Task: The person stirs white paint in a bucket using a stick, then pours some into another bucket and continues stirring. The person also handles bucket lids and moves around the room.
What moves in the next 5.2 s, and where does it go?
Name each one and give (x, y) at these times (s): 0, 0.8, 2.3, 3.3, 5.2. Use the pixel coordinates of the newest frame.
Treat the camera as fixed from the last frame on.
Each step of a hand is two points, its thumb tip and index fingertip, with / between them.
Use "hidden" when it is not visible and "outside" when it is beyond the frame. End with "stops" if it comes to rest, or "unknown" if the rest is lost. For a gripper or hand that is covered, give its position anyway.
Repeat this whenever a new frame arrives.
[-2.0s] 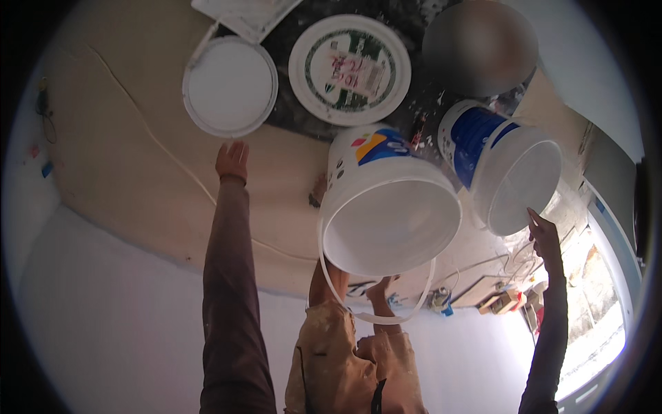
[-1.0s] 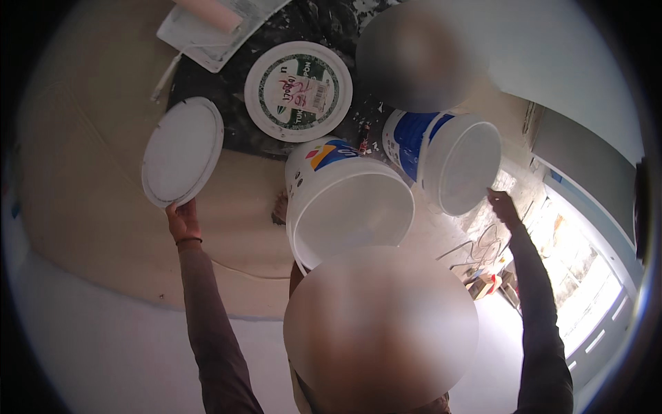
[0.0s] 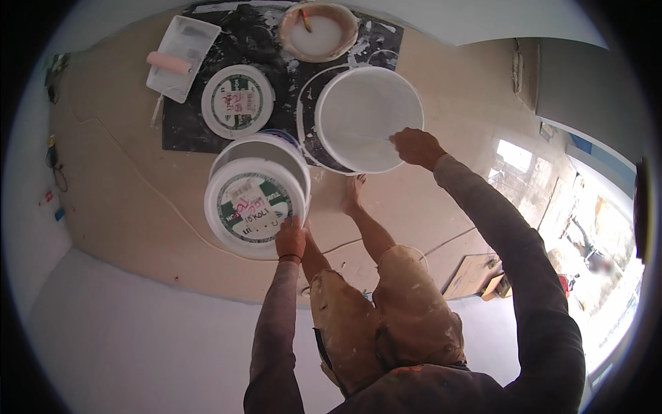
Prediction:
white bucket lid with green label: (254, 207) (252, 186) (255, 192) (263, 188) (263, 188)
white bucket lid with green label: (237, 101) (237, 101) (237, 101) (237, 101) (264, 96)
paint-covered stirring stick: (372, 139) (389, 133) (399, 176) (354, 166) (412, 201)
left hand: (302, 229)/(298, 222) (281, 222)/(280, 209) (242, 222)/(226, 218) (267, 238)/(264, 236) (231, 111)/(222, 114)
right hand: (400, 143)/(400, 142) (407, 169)/(405, 169) (412, 184)/(411, 182) (384, 179)/(383, 180) (423, 199)/(420, 187)

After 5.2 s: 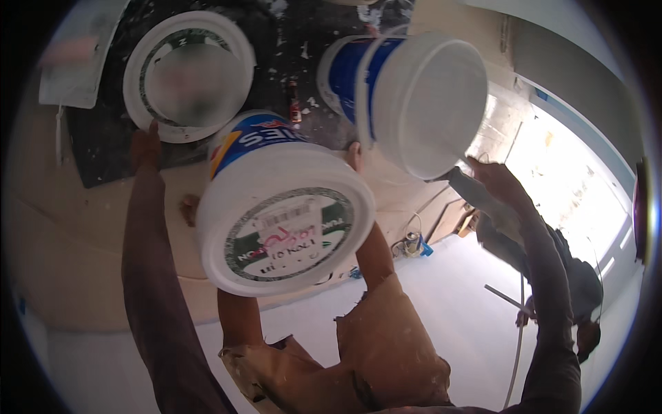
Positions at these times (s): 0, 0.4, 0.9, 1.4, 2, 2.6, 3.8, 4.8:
white bucket lid with green label: (189, 77) (177, 81) (113, 156) (114, 133) (107, 113) (111, 151) stops
white paint bucket with multicoloured label: (271, 164) (271, 164) (271, 164) (271, 164) (271, 164) (271, 164) (271, 164) (270, 219)
paint-covered stirring stick: (455, 155) (460, 145) (437, 189) (383, 271) stops
dark rag: outside outside outside (229, 27) (187, 237) (205, 174) (156, 190) (172, 186)
left hand: (154, 123)/(143, 133) (135, 133)/(128, 147) (108, 222)/(115, 236) (114, 211)/(122, 226) (105, 169)/(118, 171) (186, 172)/(184, 155) (186, 276)/(181, 273) (186, 240)/(186, 236)
right hand: (481, 162)/(469, 143) (478, 162)/(471, 144) (244, 23)/outside (292, 83)/(302, 84) (320, 314)/(311, 302) (381, 312)/(378, 306) (390, 263)/(384, 258) (329, 320)/(336, 311)

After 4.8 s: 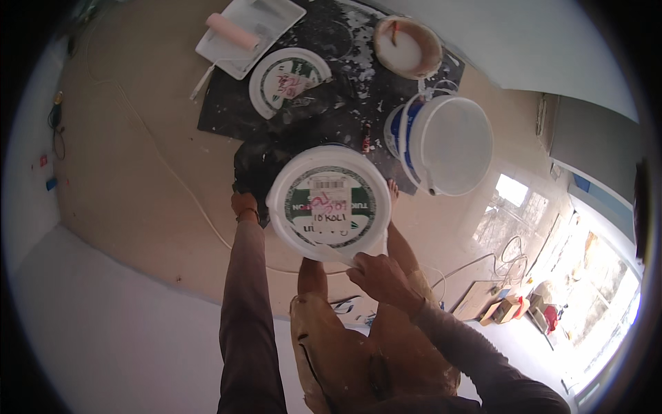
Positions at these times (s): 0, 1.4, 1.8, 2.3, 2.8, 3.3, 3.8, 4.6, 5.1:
white bucket lid with green label: (330, 205) (292, 137) stops
white paint bucket with multicoloured label: (330, 202) (311, 136) (286, 130) stops
paint-covered stirring stick: (428, 171) (428, 171) (428, 171) (428, 171) (428, 171) (499, 147) (488, 155) (498, 153) (497, 140)
dark rag: (271, 143) (305, 256) (348, 211) (335, 204) stops
left hand: (241, 184)/(240, 187) (304, 326)/(303, 312) (367, 236)/(359, 230) (312, 277)/(298, 266) (343, 270)/(337, 259) (363, 237)/(356, 227) (367, 240)/(358, 232) (356, 242)/(349, 233) (348, 244)/(340, 236)
right hand: (355, 271)/(364, 270) (328, 185)/(326, 167) (471, 284)/(467, 273) (476, 321)/(469, 321) (446, 202)/(435, 215) (482, 177)/(481, 171) (476, 175)/(471, 167) (481, 179)/(475, 177) (484, 175)/(479, 173)

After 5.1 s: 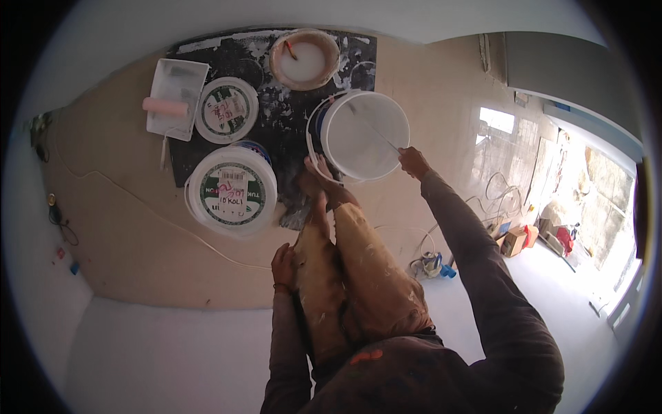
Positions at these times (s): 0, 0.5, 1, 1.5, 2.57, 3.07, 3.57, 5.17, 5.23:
paint-covered stirring stick: (383, 138) (371, 155) (379, 155) (375, 155) hidden hidden hidden hidden hidden
left hand: (290, 251)/(287, 244) (293, 247)/(291, 241) (289, 250)/(287, 243) (303, 256)/(300, 248) (303, 306)/(305, 301) (220, 302)/(220, 298) (154, 297)/(155, 291) (54, 232)/(56, 229) (51, 229)/(54, 225)
right hand: (398, 156)/(396, 153) (393, 161)/(389, 163) (387, 163)/(382, 161) (394, 161)/(392, 158) (332, 216)/(335, 216) (248, 267)/(244, 259) (135, 229)/(142, 224) unknown

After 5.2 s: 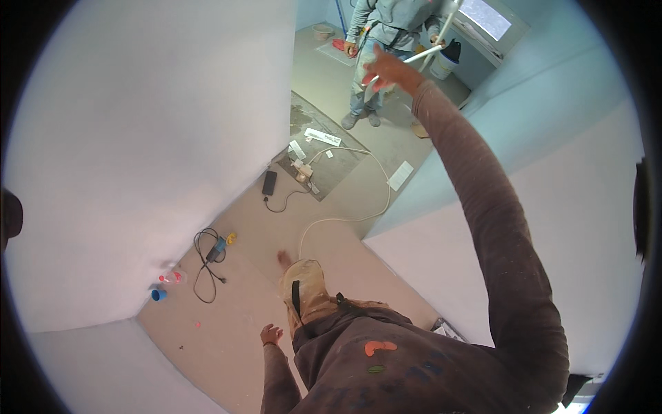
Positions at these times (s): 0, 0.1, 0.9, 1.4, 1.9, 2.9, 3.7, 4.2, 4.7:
left hand: (274, 328)/(272, 323) (273, 321)/(272, 316) (235, 208)/(242, 207) (277, 228)/(276, 228) (295, 167)/(296, 167) (323, 71)/(323, 74) (340, 53)/(339, 55) (339, 48)/(336, 53) (335, 26)/(335, 27)
right hand: (363, 68)/(378, 48) (360, 52)/(375, 34) (371, 217)/(373, 219) (361, 169)/(361, 167) (397, 138)/(399, 142) (410, 93)/(411, 98) (399, 79)/(401, 80) (380, 38)/(379, 40) (377, 26)/(376, 28)

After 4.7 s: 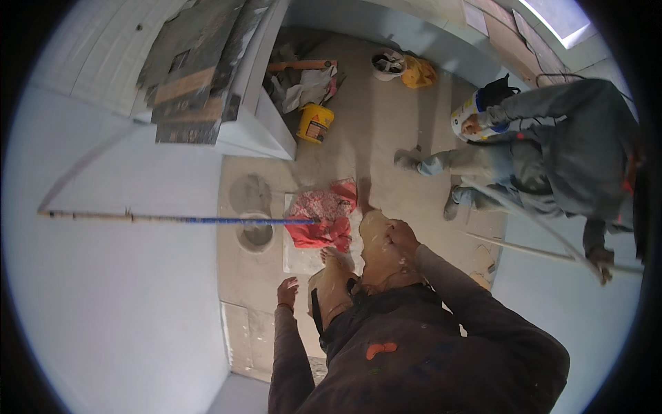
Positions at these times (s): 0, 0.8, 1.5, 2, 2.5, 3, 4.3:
white plastic sack: (308, 89) (316, 83) (315, 93) (315, 83) (316, 88) (332, 89) (349, 91)
left hand: (296, 285)/(295, 277) (314, 91)/(306, 80) (304, 95)/(302, 88) (309, 94)/(300, 86) (319, 98)/(306, 92) (327, 100)/(322, 95) (301, 65)/(295, 68)
right hand: (388, 230)/(384, 226) (385, 162)/(382, 151) (387, 156)/(383, 146) (387, 155)/(383, 146) (387, 154)/(384, 146) (388, 151)/(384, 142) (392, 143)/(389, 137)

